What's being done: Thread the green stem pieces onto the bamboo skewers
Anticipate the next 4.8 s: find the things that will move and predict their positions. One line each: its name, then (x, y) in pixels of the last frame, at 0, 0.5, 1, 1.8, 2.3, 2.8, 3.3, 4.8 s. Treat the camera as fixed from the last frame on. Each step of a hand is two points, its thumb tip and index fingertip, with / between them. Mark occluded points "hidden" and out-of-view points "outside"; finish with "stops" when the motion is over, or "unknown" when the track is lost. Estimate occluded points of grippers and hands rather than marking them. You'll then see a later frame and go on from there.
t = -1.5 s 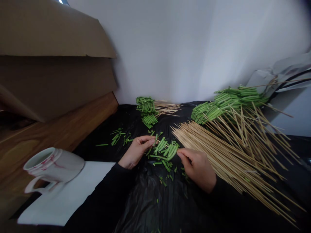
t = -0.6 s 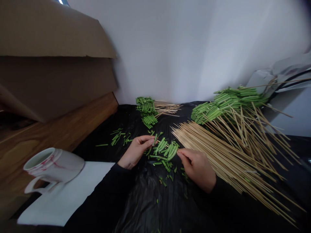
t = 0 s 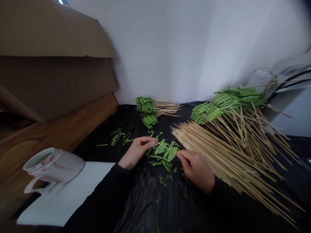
bamboo skewer loaded with green stems: (168, 151) (168, 150) (168, 152) (168, 151) (168, 150) (172, 144) (171, 146) (168, 150)
green stem piece: (156, 140) (156, 140) (157, 141) (158, 142) (159, 141) (163, 137) (162, 138) hidden
green stem piece: hidden hidden hidden hidden hidden hidden (150, 149) (156, 140)
left hand: (157, 143)/(158, 141) (156, 142)/(156, 140) (157, 144)/(156, 143) (158, 144)/(158, 143) (157, 142)/(158, 142) (150, 144)/(150, 146) (150, 148)/(150, 148) (157, 142)/(157, 140)
right hand: (179, 155)/(176, 159) (179, 155)/(175, 158) (179, 156)/(176, 162) (178, 155)/(175, 160) (179, 154)/(176, 159) (183, 149)/(180, 153) (182, 150)/(179, 153) (179, 155)/(176, 159)

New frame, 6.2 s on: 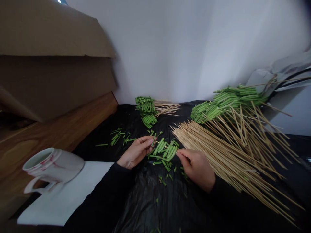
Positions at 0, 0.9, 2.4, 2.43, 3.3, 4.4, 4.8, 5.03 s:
bamboo skewer loaded with green stems: (168, 150) (168, 151) (168, 153) (168, 153) (161, 145) (148, 102) hidden hidden
green stem piece: (154, 139) (158, 141) (159, 144) (159, 144) (152, 141) hidden hidden hidden
left hand: (155, 140)/(156, 139) (158, 143)/(158, 141) (160, 146)/(159, 147) (160, 146)/(159, 147) (154, 144)/(153, 143) (139, 93)/(139, 94) (150, 118)/(149, 115) (156, 135)/(156, 133)
right hand: (178, 154)/(176, 158) (178, 155)/(176, 161) (179, 156)/(177, 162) (179, 156)/(177, 162) (181, 150)/(177, 143) (187, 145)/(183, 136) (202, 132)/(198, 129) (201, 133)/(197, 134)

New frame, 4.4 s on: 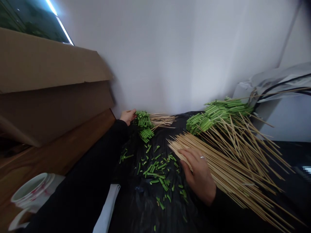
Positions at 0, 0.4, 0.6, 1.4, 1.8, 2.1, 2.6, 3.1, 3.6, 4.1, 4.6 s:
bamboo skewer: hidden hidden hidden hidden hidden hidden (185, 160) (184, 151) (171, 164) (185, 149) hidden
left hand: (136, 109)/(136, 110) (146, 135)/(146, 131) (153, 152)/(153, 149) (152, 156)/(153, 154) stops
right hand: (184, 161)/(178, 152) (197, 147)/(192, 144) (196, 148)/(193, 149) (191, 161)/(193, 164) (190, 163)/(191, 166) (191, 161)/(192, 166) (193, 164)/(193, 166) (190, 158)/(188, 160) (180, 169)/(177, 169) (195, 159)/(191, 159) (191, 163)/(193, 167)

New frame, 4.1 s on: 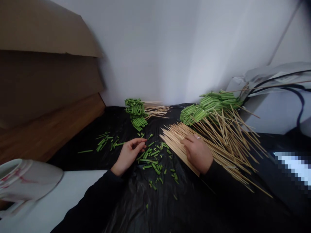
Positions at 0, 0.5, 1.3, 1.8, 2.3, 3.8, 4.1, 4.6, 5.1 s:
bamboo skewer: hidden hidden hidden hidden hidden (176, 156) (178, 157) (179, 152) (182, 143)
left hand: (147, 143)/(147, 141) (147, 143)/(147, 142) (147, 143)/(147, 142) (147, 144)/(147, 142) (147, 144)/(147, 142) (147, 144)/(147, 143) (146, 144)/(147, 143) (147, 144)/(147, 142) (139, 138)/(140, 138)
right hand: (187, 146)/(182, 146) (183, 150)/(184, 154) (181, 153)/(182, 155) (179, 155)/(181, 156) (184, 153)/(185, 154) (179, 156)/(181, 159) (179, 157)/(181, 158) (181, 153)/(182, 156) (183, 144)/(176, 141)

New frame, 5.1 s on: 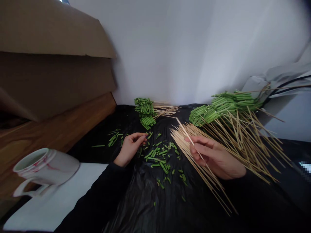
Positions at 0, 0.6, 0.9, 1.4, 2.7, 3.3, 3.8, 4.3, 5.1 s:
bamboo skewer: (193, 144) (177, 147) (175, 150) (173, 152) (172, 155) (173, 154) (173, 156) (172, 157) (172, 153)
green stem piece: hidden (154, 152) (153, 141) (156, 145) (159, 147) (162, 145) (162, 147) (162, 147) (161, 141)
left hand: (148, 136)/(149, 136) (156, 153)/(155, 153) (154, 144)/(154, 143) (156, 147)/(158, 144) (160, 151)/(159, 147) (161, 150)/(162, 149) (161, 152)/(161, 151) (162, 153)/(161, 152) (161, 147)/(159, 147)
right hand: (194, 145)/(187, 141) (187, 152)/(179, 149) (183, 156)/(177, 151) (183, 158)/(175, 152) (180, 160)/(174, 157) (182, 159)/(177, 158) (182, 160)/(176, 160) (182, 161)/(175, 161) (180, 159)/(175, 160)

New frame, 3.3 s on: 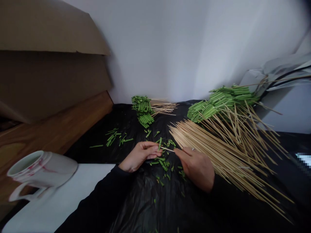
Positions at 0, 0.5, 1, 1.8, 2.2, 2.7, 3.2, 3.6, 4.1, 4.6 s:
bamboo skewer: (172, 151) (171, 153) (171, 154) (171, 150) (171, 151) (171, 152) (169, 149) (166, 150) (178, 138) (173, 141)
green stem piece: (160, 143) (160, 144) (160, 145) (159, 139) (161, 139) (163, 140) (165, 141) (170, 147) (184, 139) (179, 144)
left hand: (160, 148)/(160, 146) (160, 149)/(159, 148) (160, 150)/(160, 150) (159, 144)/(158, 145) (161, 145)/(160, 146) (162, 145)/(162, 147) (164, 146)/(163, 147) (167, 150)/(167, 150) (152, 139)/(152, 138) (162, 150)/(162, 149)
right hand: (181, 156)/(175, 155) (181, 157)/(175, 157) (181, 158)/(174, 158) (179, 156)/(173, 157) (178, 155)/(176, 162) (177, 156)/(176, 162) (176, 153)/(176, 161) (176, 155)/(174, 162) (188, 146)/(183, 146) (185, 148)/(181, 147)

